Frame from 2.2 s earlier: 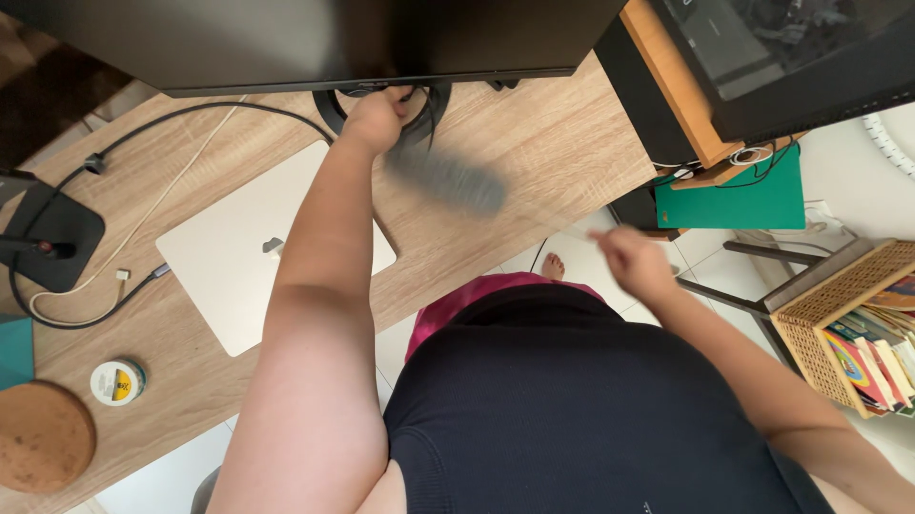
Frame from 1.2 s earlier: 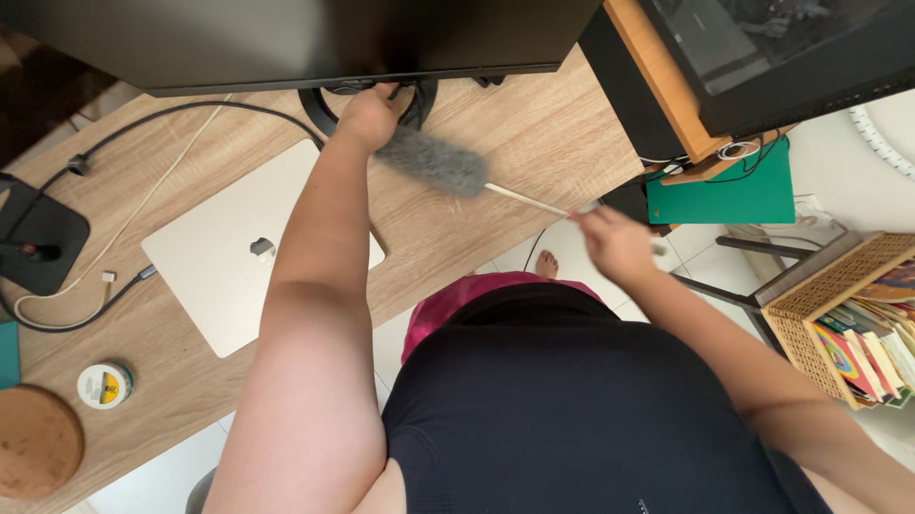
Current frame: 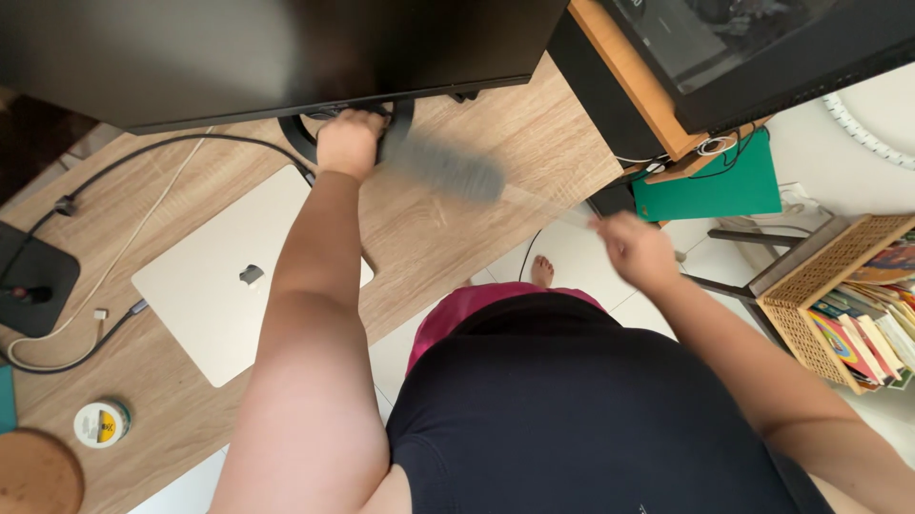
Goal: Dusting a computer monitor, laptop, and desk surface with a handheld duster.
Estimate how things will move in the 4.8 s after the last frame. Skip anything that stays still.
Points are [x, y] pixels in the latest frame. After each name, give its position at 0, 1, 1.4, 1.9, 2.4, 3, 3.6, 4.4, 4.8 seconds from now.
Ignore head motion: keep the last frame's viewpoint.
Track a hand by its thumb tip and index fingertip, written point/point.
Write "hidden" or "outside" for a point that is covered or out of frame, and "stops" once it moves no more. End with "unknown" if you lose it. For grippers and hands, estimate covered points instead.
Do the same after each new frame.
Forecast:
gray fluffy duster: [476, 180] [556, 156] [611, 125] [629, 56] [585, 74] [636, 115] [556, 34] [639, 163] [633, 233]
bundle of thin black cords: [350, 113] [472, 96] stops
black power adapter: hidden hidden hidden hidden hidden [476, 88] [446, 51] hidden hidden
left hand: [371, 131]/[378, 124] [410, 234]/[406, 209] [498, 199]/[483, 178] [528, 122]/[482, 98] [517, 121]/[497, 107] [505, 88]/[455, 74] [476, 81]/[430, 58] [533, 216]/[495, 202] [528, 305]/[495, 324]
right hand: [595, 236]/[582, 232] [663, 215]/[655, 207] [724, 176]/[712, 167] [728, 126]/[719, 114] [702, 110]/[686, 102] [765, 164]/[755, 154] [677, 78]/[658, 65] [773, 149]/[754, 146] [752, 182]/[731, 181]

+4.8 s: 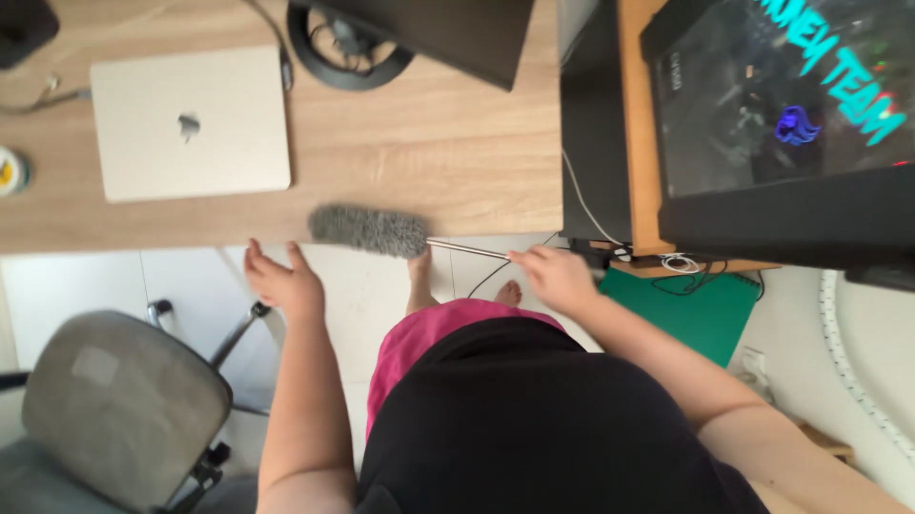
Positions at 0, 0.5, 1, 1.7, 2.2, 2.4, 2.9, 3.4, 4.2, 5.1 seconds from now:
gray fluffy duster: [400, 236] [341, 148] [334, 121] [225, 177] [162, 127] [159, 105] [171, 219] outside [166, 47] [263, 71]
thick black laptop cable: [265, 17] [265, 17] [265, 17] [265, 17] [265, 17] [265, 17] [265, 17] [265, 17] outside outside
left hand: [291, 244]/[249, 241] [244, 266]/[219, 265] [167, 232]/[148, 228] [91, 188]/[76, 177] [29, 200]/[45, 185] [28, 199]/[41, 185] outside [29, 63]/outside outside outside
right hand: [531, 255]/[513, 244] [463, 229]/[449, 218] [444, 201]/[443, 190] [348, 205]/[338, 194] [285, 171]/[280, 162] [291, 144]/[287, 137] [299, 185]/[283, 179] [208, 102]/[201, 88] [247, 146]/[238, 126] [342, 165]/[337, 151]

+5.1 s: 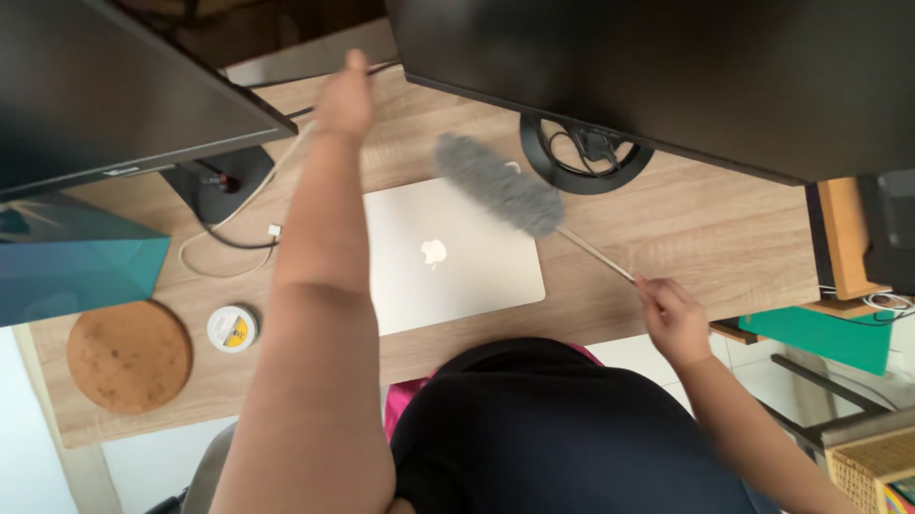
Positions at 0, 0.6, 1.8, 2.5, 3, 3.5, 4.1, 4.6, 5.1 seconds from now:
gray fluffy duster: [529, 206] [417, 147] [430, 234] [399, 285] [402, 254] [388, 290] [321, 276] [336, 284] [337, 222]
white charging cable: [236, 210] [229, 206] [225, 188] [213, 218] [213, 218] [203, 208] [150, 217] [158, 205] [201, 196]
thick black laptop cable: [303, 111] [290, 95] [292, 95] [89, 327] stops
left hand: [367, 78]/[358, 73] [366, 74]/[359, 62] [362, 83]/[370, 50] [282, 303]/[276, 283] [285, 303]/[265, 289] [267, 233]/[260, 217] [225, 210]/[231, 203] [228, 198]/[238, 196] [188, 187]/[188, 184]
right hand: [643, 295]/[636, 282] [520, 235]/[509, 217] [559, 295]/[545, 276] [545, 297]/[523, 288] [534, 288]/[513, 279] [493, 373]/[487, 354] [401, 373]/[384, 342] [436, 373]/[410, 349] [429, 328]/[410, 293]

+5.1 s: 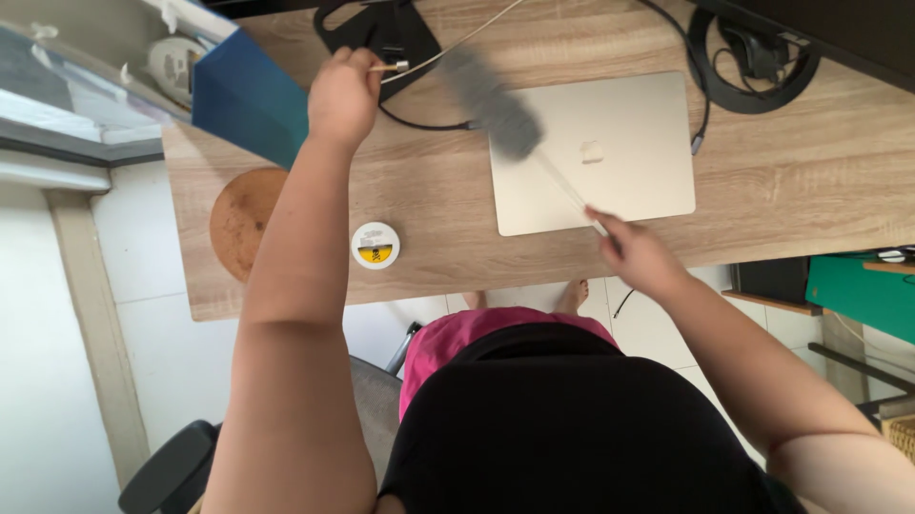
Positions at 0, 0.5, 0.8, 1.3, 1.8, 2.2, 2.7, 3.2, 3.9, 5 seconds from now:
gray fluffy duster: [512, 128] [438, 149] [445, 166] [489, 147] [459, 137] [440, 140] [448, 131] [423, 158] [398, 130] [249, 42]
small white jar with yellow label: [375, 246] [375, 246] [375, 246] [401, 243] [381, 335] [363, 344] [341, 362] hidden hidden hidden
blue paper gift bag: [214, 83] [214, 83] [214, 83] [214, 83] [214, 83] [214, 83] [214, 83] [214, 83] [128, 134] outside
desk drawer with white front: hidden hidden hidden hidden hidden [333, 311] [339, 395] [320, 325] hidden [284, 305]
white charging cable: [393, 76] [403, 76] [401, 80] [332, 155] stops
left hand: [376, 67]/[374, 65] [377, 66]/[369, 63] [381, 85]/[376, 81] [425, 253]/[386, 215] [395, 333]/[336, 313] [387, 351]/[341, 314] [341, 364]/[305, 400] [261, 303]/[213, 317] outside outside
right hand: [593, 246]/[575, 211] [548, 247]/[521, 214] [554, 257]/[525, 235] [584, 258]/[569, 229] [565, 226]/[550, 199] [554, 225]/[536, 197] [554, 223]/[538, 195] [530, 231]/[512, 205] [509, 215]/[489, 186] [358, 120]/[332, 96]

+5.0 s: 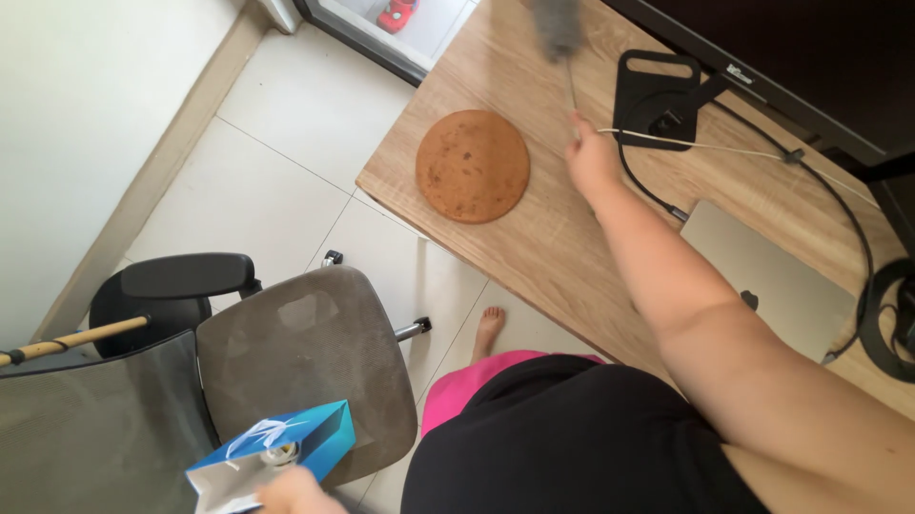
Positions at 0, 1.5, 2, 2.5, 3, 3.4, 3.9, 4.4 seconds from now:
gray fluffy duster: [560, 34] [531, 137] [473, 223] [432, 215] [570, 196] [584, 265] [594, 123] [566, 109]
blue paper gift bag: [279, 454] [295, 439] [295, 439] [295, 439] [295, 439] [295, 439] hidden hidden
round wooden board: [472, 166] [413, 161] [376, 169] [359, 318] [326, 273] [375, 173] [397, 152] [436, 163]
left hand: [276, 472]/[247, 480] [353, 179]/[365, 167] [332, 200]/[347, 184] [314, 311]/[321, 294] [274, 280]/[290, 261] [324, 182]/[336, 174] [348, 151]/[352, 147] [402, 165]/[383, 146]
right hand: [575, 143]/[571, 113] [565, 256]/[562, 221] [572, 304]/[564, 296] [528, 281]/[514, 267] [596, 321]/[599, 321] [628, 386]/[629, 358] [565, 231]/[573, 220] [543, 213]/[560, 178]

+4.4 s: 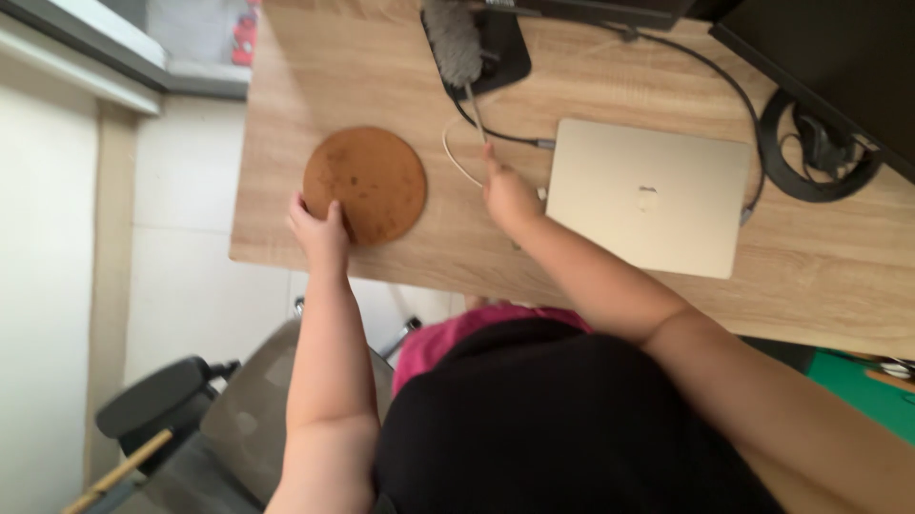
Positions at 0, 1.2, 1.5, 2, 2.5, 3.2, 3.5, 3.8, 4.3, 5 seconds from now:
gray fluffy duster: [460, 60] [570, 87] [640, 139] [567, 118] [527, 84] [600, 154] [610, 115] [594, 57] [603, 60] [630, 60]
round wooden board: [365, 184] [408, 201] stops
white charging cable: [446, 128] [518, 133] [517, 136] [508, 183] [523, 124] [503, 165] [515, 121] [505, 121] [505, 123] [513, 120]
thick black laptop cable: [629, 33] [524, 141] [527, 140] [535, 143] [529, 142] [524, 133] [521, 136] [514, 133] [519, 133] [524, 136]
left hand: [334, 203]/[306, 194] [513, 115]/[510, 105] [519, 117]/[516, 106] [522, 118]/[517, 107] [520, 122]/[516, 112] [520, 120]/[515, 110] [511, 116]/[507, 106] [506, 111]/[501, 103] [507, 112]/[504, 103] [503, 107]/[503, 84]
right hand: [492, 174]/[491, 132] [685, 145]/[673, 129] [764, 215]/[751, 194] [688, 185]/[669, 167] [597, 205]/[578, 157] [705, 281]/[680, 239] [709, 219]/[689, 189] [656, 127]/[624, 95] [684, 148]/[653, 111] [786, 130]/[755, 109]

